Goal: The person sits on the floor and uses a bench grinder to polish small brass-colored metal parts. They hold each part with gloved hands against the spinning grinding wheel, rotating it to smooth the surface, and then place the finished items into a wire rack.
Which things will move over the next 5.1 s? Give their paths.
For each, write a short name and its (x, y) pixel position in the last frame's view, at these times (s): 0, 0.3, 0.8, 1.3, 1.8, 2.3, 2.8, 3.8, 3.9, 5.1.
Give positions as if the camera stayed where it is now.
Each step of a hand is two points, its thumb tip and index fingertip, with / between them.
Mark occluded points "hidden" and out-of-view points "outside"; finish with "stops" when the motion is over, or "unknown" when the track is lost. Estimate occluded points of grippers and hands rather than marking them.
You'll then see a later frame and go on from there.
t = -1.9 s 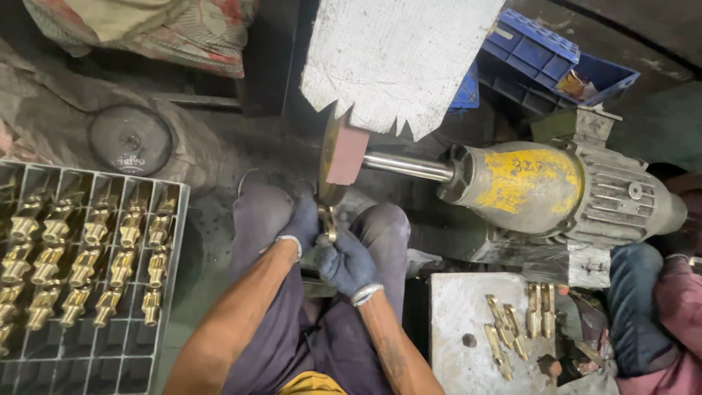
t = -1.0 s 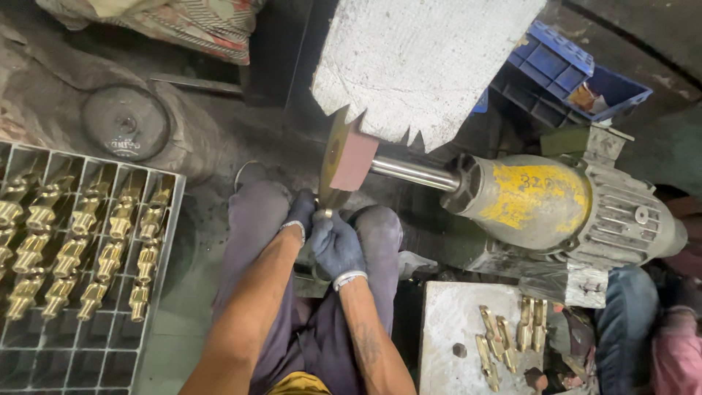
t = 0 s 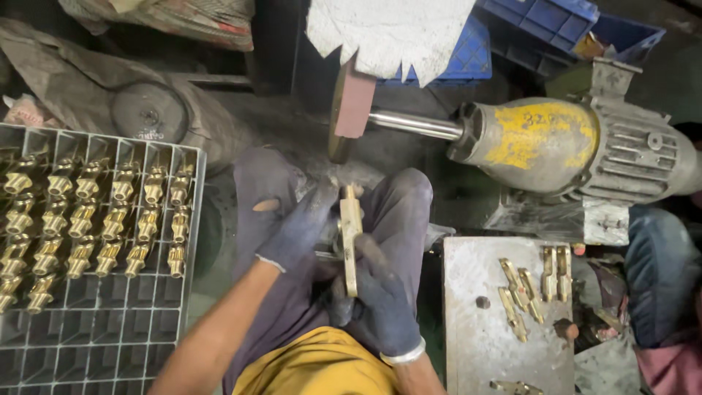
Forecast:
brass lever-shaped part: (351, 236) (330, 198) (335, 177) (332, 179) (328, 172) (344, 218) (340, 174) (352, 170) (347, 170) (342, 169)
left hand: (335, 190)/(349, 193) (319, 156)/(340, 181) (315, 146)/(343, 169) (314, 151)/(344, 163) (313, 159)/(331, 171) (297, 206)/(303, 181) (297, 176)/(303, 161) (313, 167)/(317, 166) (309, 167)/(314, 166) (309, 171)/(314, 168)
right hand: (352, 273)/(349, 239) (329, 219)/(318, 209) (333, 179)/(329, 172) (329, 169)/(326, 172) (327, 171)/(323, 171) (385, 241)/(383, 222) (373, 185)/(375, 172) (379, 177)/(374, 174) (377, 176)/(371, 173) (370, 168)/(366, 180)

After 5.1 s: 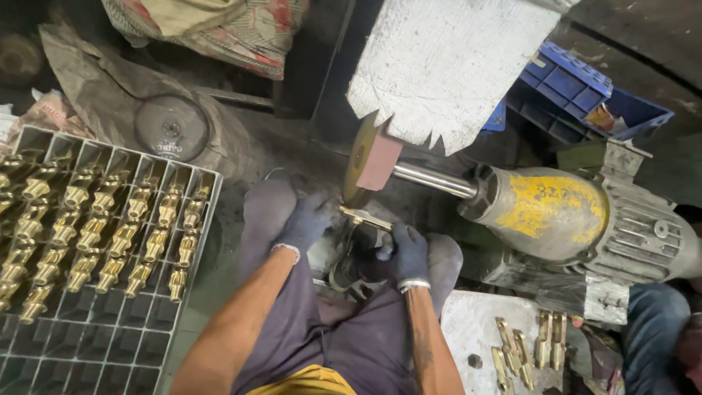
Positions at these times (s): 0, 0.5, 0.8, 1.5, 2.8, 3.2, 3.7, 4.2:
brass lever-shaped part: (365, 217) (368, 216) (368, 215) (416, 283) (353, 201) (354, 205) (374, 240) (370, 215)
left hand: (331, 212)/(337, 209) (334, 205)/(337, 204) (340, 219)/(346, 215) (376, 318)/(378, 306) (337, 180)/(343, 171) (341, 176)/(341, 173) (323, 235)/(333, 223) (333, 213)/(339, 207)
right hand: (395, 223)/(389, 234) (397, 221)/(391, 229) (398, 220)/(393, 230) (421, 314)/(416, 290) (363, 233)/(359, 227) (359, 231)/(355, 241) (412, 261)/(413, 244) (403, 226)/(399, 217)

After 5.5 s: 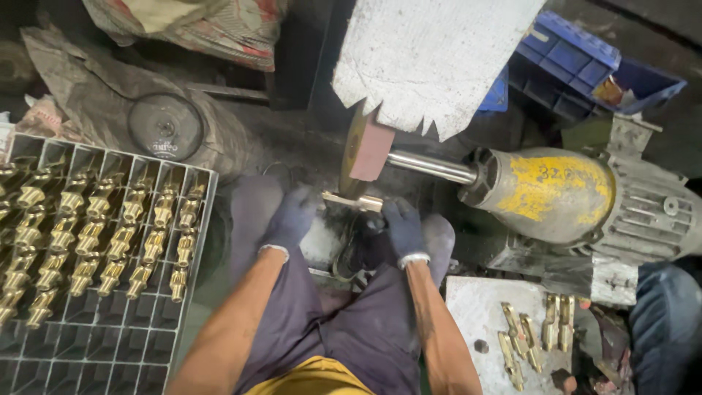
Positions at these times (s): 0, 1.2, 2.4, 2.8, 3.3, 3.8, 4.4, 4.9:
brass lever-shaped part: (354, 201) (372, 217) (347, 215) (338, 211) (335, 216) (334, 257) (320, 198) (320, 193)
left hand: (314, 209)/(317, 205) (336, 202)/(335, 207) (339, 223)/(342, 216) (333, 201)/(334, 196) (317, 208)/(327, 200) (293, 247)/(313, 237) (277, 203)/(281, 198) (281, 200)/(286, 192)
right hand: (388, 204)/(385, 210) (401, 232)/(398, 243) (330, 224)/(332, 216) (319, 234)/(325, 231) (333, 235)/(325, 244) (353, 295)/(363, 274) (355, 208)/(352, 210) (352, 200)/(351, 209)

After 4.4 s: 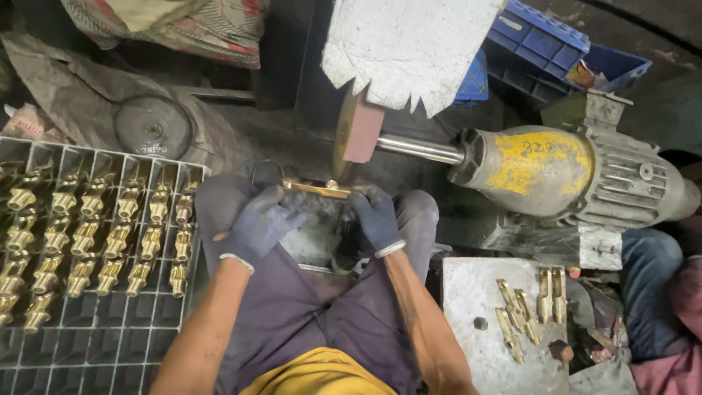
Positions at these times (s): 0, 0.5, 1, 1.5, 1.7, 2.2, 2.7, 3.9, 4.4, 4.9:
brass lever-shaped part: (319, 189) (318, 185) (318, 192) (350, 257) (339, 238) (335, 205) (339, 212) (339, 201) (343, 219) (350, 209)
left hand: (277, 195)/(280, 191) (280, 194)/(285, 187) (274, 205)/(289, 196) (335, 224)/(346, 219) (328, 206)/(341, 204) (324, 203)/(336, 194) (327, 201)/(340, 199) (328, 207)/(335, 190) (328, 222)/(335, 216) (307, 239)/(320, 229)
right hand: (354, 196)/(350, 199) (350, 190)/(349, 199) (355, 210)/(354, 211) (347, 307)/(333, 280) (337, 276)/(322, 258) (340, 205)/(328, 208) (346, 217)/(334, 219) (345, 207)/(332, 208) (354, 239)/(344, 234) (392, 218)/(385, 213)

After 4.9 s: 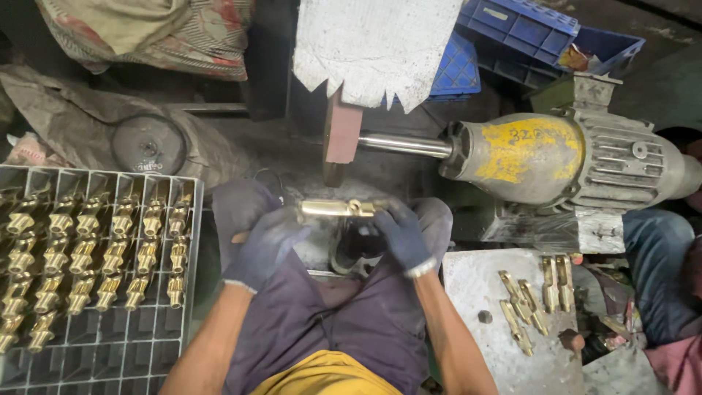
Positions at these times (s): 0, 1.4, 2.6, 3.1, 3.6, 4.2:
brass lever-shaped part: (337, 207) (355, 232) (326, 190) (323, 188) (327, 203) outside
left hand: (297, 240)/(309, 230) (366, 276)/(374, 265) (292, 182)/(297, 190) (292, 179)/(295, 187) (292, 197)/(299, 201) outside
right hand: (379, 214)/(373, 209) (365, 277)/(376, 262) (383, 187)/(367, 186) (380, 187)/(364, 187) (381, 194)/(366, 196) (338, 225)/(341, 221)

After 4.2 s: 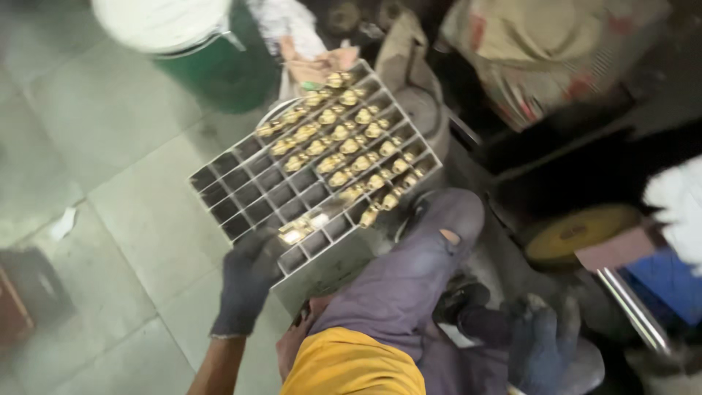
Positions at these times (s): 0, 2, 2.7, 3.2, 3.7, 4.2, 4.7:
brass lever-shaped part: (307, 225) hidden (286, 184) stops
small dark abrasive lump: outside outside outside outside outside outside (500, 302)
left hand: (278, 247)/(280, 234) (486, 300)/(487, 304) (501, 334)/(507, 330) (509, 326)/(517, 321) (483, 302)/(497, 307) (501, 366)/(510, 359) (516, 314)/(510, 317)
right hand: (519, 305)/(526, 307) outside (514, 327)/(515, 317) (584, 394)/(567, 384) outside outside (530, 326)/(527, 321)

